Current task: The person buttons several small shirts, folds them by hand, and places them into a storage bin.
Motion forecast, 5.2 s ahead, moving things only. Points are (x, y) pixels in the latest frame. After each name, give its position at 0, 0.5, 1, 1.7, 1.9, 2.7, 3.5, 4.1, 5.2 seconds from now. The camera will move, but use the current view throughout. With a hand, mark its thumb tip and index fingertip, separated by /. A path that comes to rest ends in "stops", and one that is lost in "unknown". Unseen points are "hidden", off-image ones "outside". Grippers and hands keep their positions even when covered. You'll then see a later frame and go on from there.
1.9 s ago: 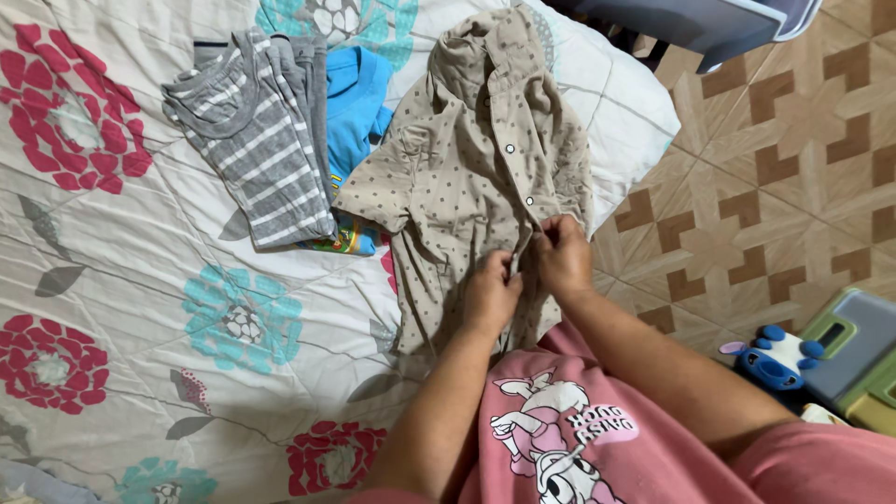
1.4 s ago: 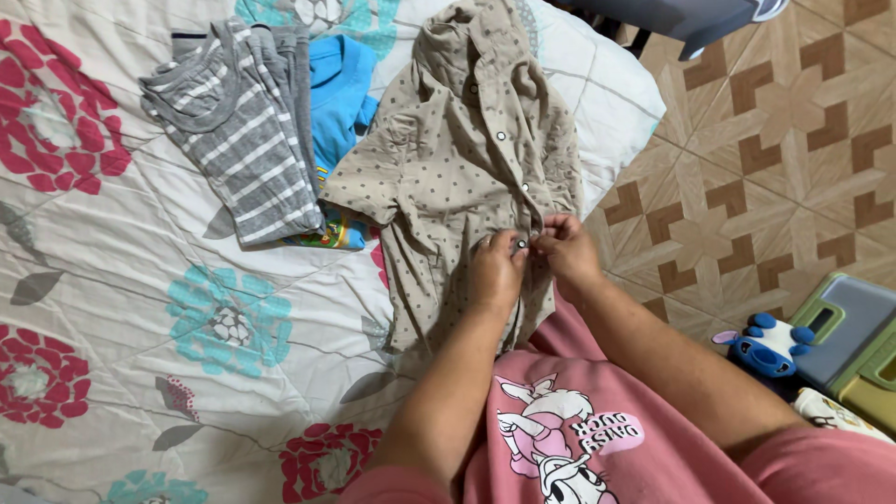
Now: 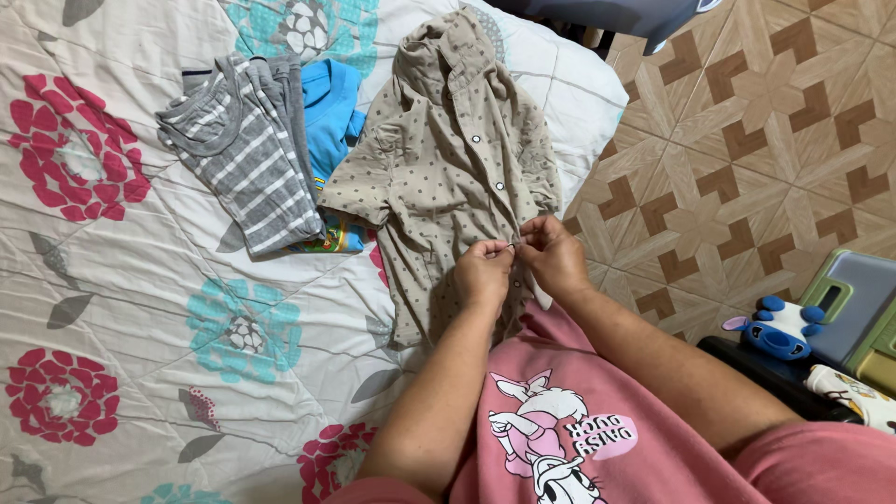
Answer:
beige polka-dot button shirt: (451, 179) (448, 184) (451, 185) (463, 178) (468, 184) (469, 191) (470, 183) (474, 182) (485, 187)
left hand: (511, 250)/(508, 247) (508, 256)/(507, 249) (507, 245)/(498, 243) (490, 261)/(485, 257) (528, 270)/(514, 260) (540, 261)/(535, 255) (550, 261)/(545, 256) (558, 259)/(555, 257) (559, 247)/(561, 254)
right hand: (519, 247)/(523, 233) (523, 252)/(522, 237) (515, 257)/(531, 247) (554, 258)/(550, 248) (553, 260)/(560, 255) (571, 249)/(572, 250) (571, 255)/(574, 259) (567, 260)/(567, 260) (568, 262)/(577, 260)

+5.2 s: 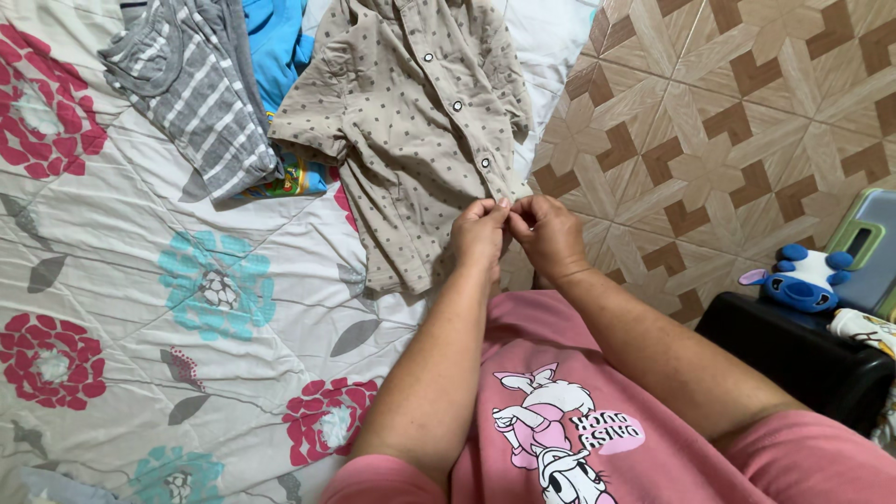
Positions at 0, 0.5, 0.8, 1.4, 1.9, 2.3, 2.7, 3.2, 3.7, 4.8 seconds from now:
beige polka-dot button shirt: (423, 129) (426, 132) (426, 134) (426, 127) (418, 118) (413, 120) (400, 207) (210, 187) hidden (342, 37)
left hand: (505, 198)/(508, 206) (509, 195)/(508, 189) (518, 199)/(514, 201) (512, 194)/(507, 196) (437, 291)/(426, 260) (392, 238)/(390, 230) (208, 220)/(218, 206) outside unknown
right hand: (509, 214)/(519, 211) (515, 212)/(525, 212) (517, 212)/(527, 211) (530, 202)/(523, 210) (541, 221)/(544, 197) (524, 215)/(524, 205) (540, 162)/(556, 145) outside unknown

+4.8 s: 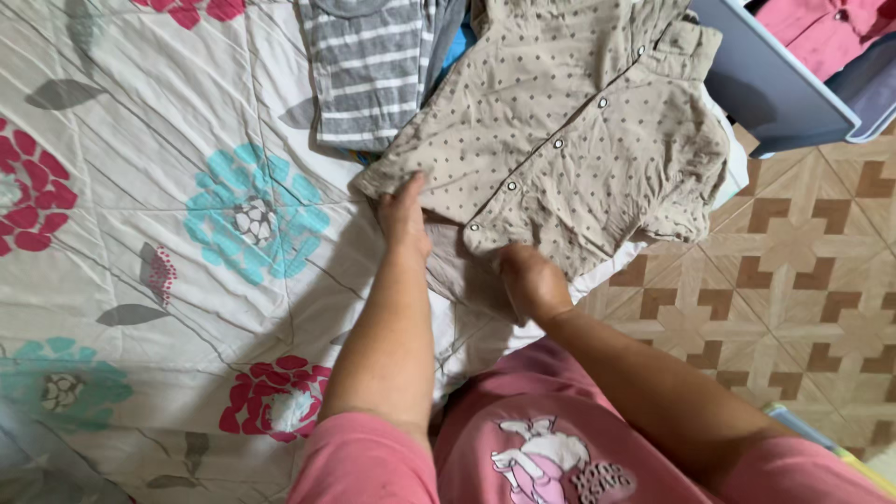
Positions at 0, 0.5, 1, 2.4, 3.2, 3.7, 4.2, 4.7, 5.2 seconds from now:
beige polka-dot button shirt: (560, 137) (557, 138) (564, 144) (524, 193) (503, 151) (466, 76) (494, 180) stops
left hand: (418, 178)/(400, 174) (456, 182)/(449, 169) (451, 177)/(444, 165) (472, 352)/(456, 342) (349, 227)/(344, 216) (242, 273)/(220, 248) (426, 309)/(414, 311) (448, 292)/(423, 282) (572, 170)/(560, 157)
right hand: (508, 264)/(503, 259) (515, 250)/(522, 244) (534, 257)/(530, 265) (679, 208)/(699, 191) outside outside (625, 166)/(641, 138) (617, 168)/(610, 139) (577, 177)/(577, 136)

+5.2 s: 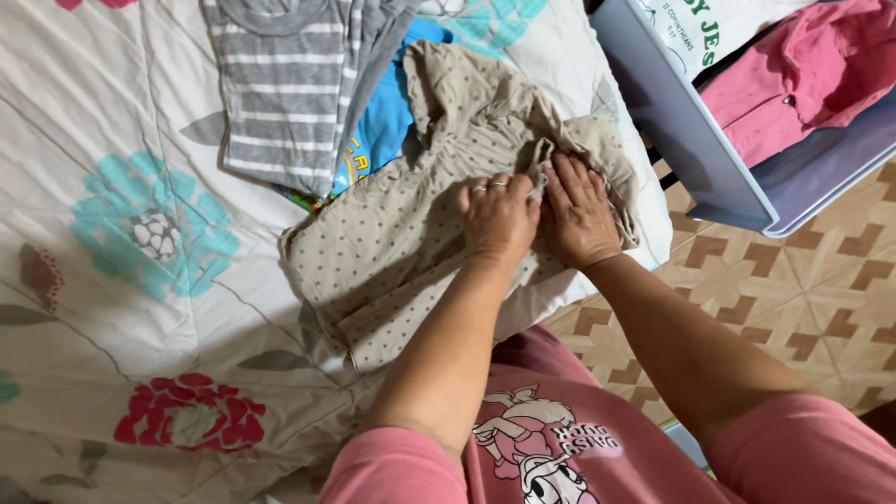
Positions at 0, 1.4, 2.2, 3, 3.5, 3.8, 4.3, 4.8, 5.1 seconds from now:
beige polka-dot button shirt: (455, 203) (478, 197) (469, 212) (480, 215) (492, 245) (484, 245) (476, 248) (466, 245) (471, 252)
left hand: (537, 200)/(526, 184) (512, 226)/(476, 195) (356, 233)/(335, 206) (328, 273)/(313, 269) (404, 362)/(400, 349) (514, 268)/(520, 242) (485, 287)/(472, 244) (364, 306)/(333, 287) (348, 327)/(328, 319)
right hand: (541, 205)/(547, 163) (562, 184)/(572, 135) (545, 85)/(542, 55) (555, 62)/(549, 42) (609, 231)/(591, 222) (589, 202)/(586, 188) (565, 211)/(569, 199) (577, 113)/(573, 128) (598, 113)/(591, 121)

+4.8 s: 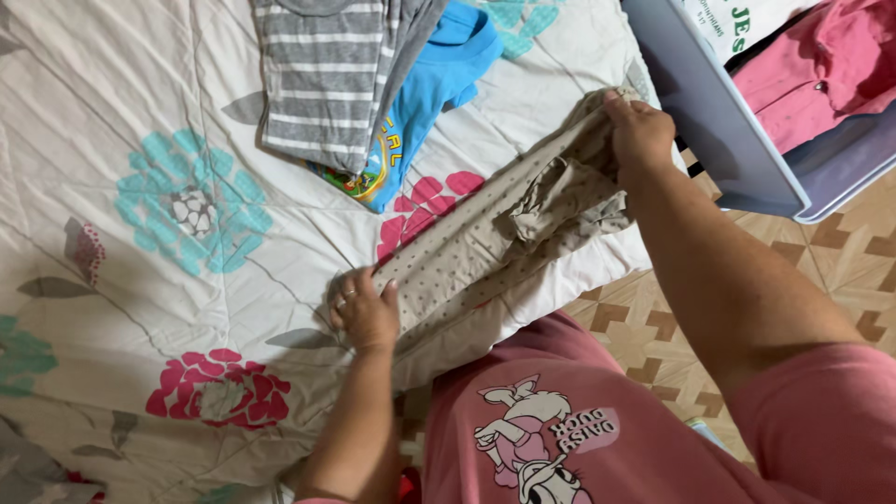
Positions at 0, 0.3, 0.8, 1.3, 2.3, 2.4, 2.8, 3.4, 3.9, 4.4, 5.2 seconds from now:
beige polka-dot button shirt: (497, 224) (499, 234) (499, 221) (506, 234) (579, 205) (562, 204) (559, 192) (847, 55) (876, 5) (874, 1) (828, 10)
left hand: (398, 285)/(369, 266) (383, 303)/(364, 296) (375, 309)/(365, 295) (399, 297)/(359, 278) (472, 239)/(498, 227) (461, 230)/(463, 223) (482, 245)/(460, 233) (766, 235)/(788, 211) (706, 183)/(713, 166) (768, 119)/(764, 121) (748, 103)/(748, 91)
right hand: (609, 91)/(605, 106) (630, 91)/(623, 100) (538, 220)/(540, 185) (561, 175)/(560, 162) (571, 228)/(557, 189) (591, 191)/(581, 163) (605, 176)/(631, 127) (781, 153)/(758, 113) (802, 93)/(798, 79) (764, 50)/(812, 3) (746, 58)/(796, 8)

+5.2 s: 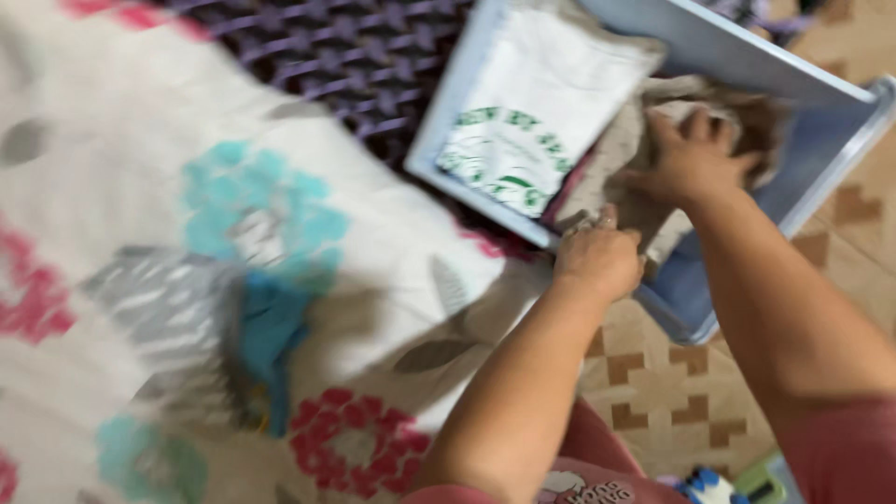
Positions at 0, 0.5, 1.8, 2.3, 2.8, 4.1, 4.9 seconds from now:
beige polka-dot button shirt: (658, 168) (717, 186) stops
gray and white striped shirt: (168, 329) (183, 322) outside outside outside outside outside
left hand: (630, 257)/(630, 234) (231, 396)/(200, 393) outside outside outside unknown
right hand: (619, 187)/(652, 115) (404, 394)/(393, 364) outside outside outside outside outside

